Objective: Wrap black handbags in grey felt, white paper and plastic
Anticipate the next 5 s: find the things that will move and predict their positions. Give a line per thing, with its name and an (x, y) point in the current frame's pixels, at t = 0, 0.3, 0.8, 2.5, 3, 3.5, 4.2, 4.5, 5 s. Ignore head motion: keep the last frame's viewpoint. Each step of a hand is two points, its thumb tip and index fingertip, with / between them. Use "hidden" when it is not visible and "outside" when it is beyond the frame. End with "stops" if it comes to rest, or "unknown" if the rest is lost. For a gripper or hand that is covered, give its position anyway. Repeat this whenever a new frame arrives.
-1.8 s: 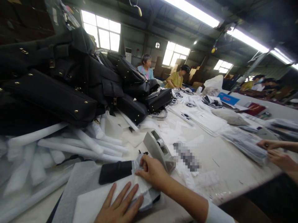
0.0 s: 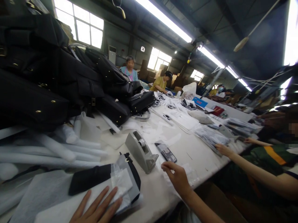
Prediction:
black handbag wrapped in grey felt and white paper: hidden (78, 197) (72, 204) (78, 200) (79, 199) (80, 199) (75, 207) (77, 208) (89, 200)
translucent white wrapping strip: hidden (121, 180) (117, 180) (122, 177) (121, 174) (120, 178) (119, 183) (120, 175) (124, 175)
right hand: (162, 165)/(162, 167) (156, 180)/(150, 186) (121, 192)/(124, 186) (115, 174)/(117, 164) (113, 156)/(116, 152) (113, 163)/(114, 161) (121, 182)/(111, 177) (124, 209)/(114, 192) (132, 192)/(120, 186)

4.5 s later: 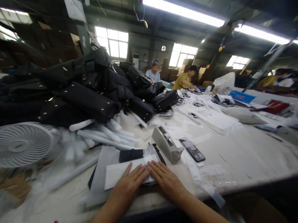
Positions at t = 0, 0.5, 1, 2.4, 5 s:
black handbag wrapped in grey felt and white paper: (125, 172) (131, 169) (134, 169) (133, 166) hidden
left hand: (134, 181)/(147, 172) (110, 190)/(129, 176) (116, 187)/(129, 177) (109, 196)/(119, 178) unknown
right hand: (154, 184)/(147, 169) (160, 174)/(150, 166) (155, 179)/(145, 171) (139, 185)/(130, 178) (188, 134)/(189, 133)

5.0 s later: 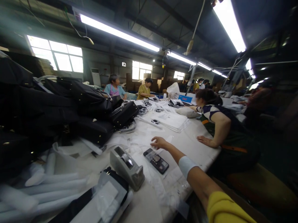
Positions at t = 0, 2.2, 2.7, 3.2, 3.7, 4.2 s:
translucent white wrapping strip: hidden hidden (104, 198) (106, 196) (104, 199) (90, 198)
right hand: (151, 143)/(152, 142) outside outside outside outside outside

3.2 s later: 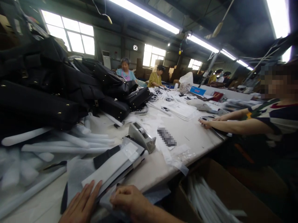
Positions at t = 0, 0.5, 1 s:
black handbag wrapped in grey felt and white paper: (103, 172) (108, 168) (104, 165)
translucent white wrapping strip: (130, 151) (130, 151) (124, 147)
left hand: (86, 207)/(101, 187) (87, 205)/(98, 184) (83, 205)/(90, 185)
right hand: (113, 198)/(118, 204) (117, 192)/(121, 197) (116, 190)/(119, 197)

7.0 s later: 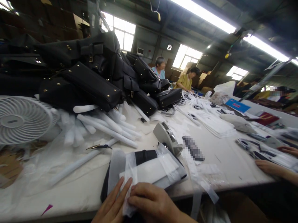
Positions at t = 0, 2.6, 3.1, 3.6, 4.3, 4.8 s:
black handbag wrapped in grey felt and white paper: (143, 172) (142, 166) (142, 172) (137, 176) (147, 176) (148, 177)
translucent white wrapping strip: (168, 164) hidden (166, 163) (167, 166) (169, 169) (170, 171)
translucent white wrapping strip: (130, 183) (130, 167) (129, 173) (129, 175) (131, 188) (131, 192)
right hand: (136, 211)/(127, 204) (125, 164)/(127, 157) (125, 164)/(125, 157) (133, 166)/(129, 156) (139, 192)/(135, 197) (139, 200)/(136, 208)

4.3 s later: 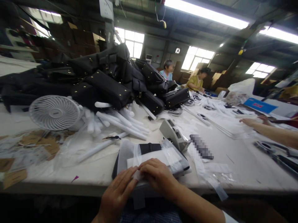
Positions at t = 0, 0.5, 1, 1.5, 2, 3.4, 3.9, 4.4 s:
translucent white wrapping strip: (137, 168) (137, 171) (137, 175) (136, 190) (135, 187) (135, 164) stops
right hand: (144, 172)/(140, 175) (144, 177)/(141, 182) (152, 204)/(144, 199) (142, 213)/(138, 213) (141, 217)/(138, 215) (141, 167)/(139, 170) (140, 164)/(140, 166) (142, 161)/(140, 157)

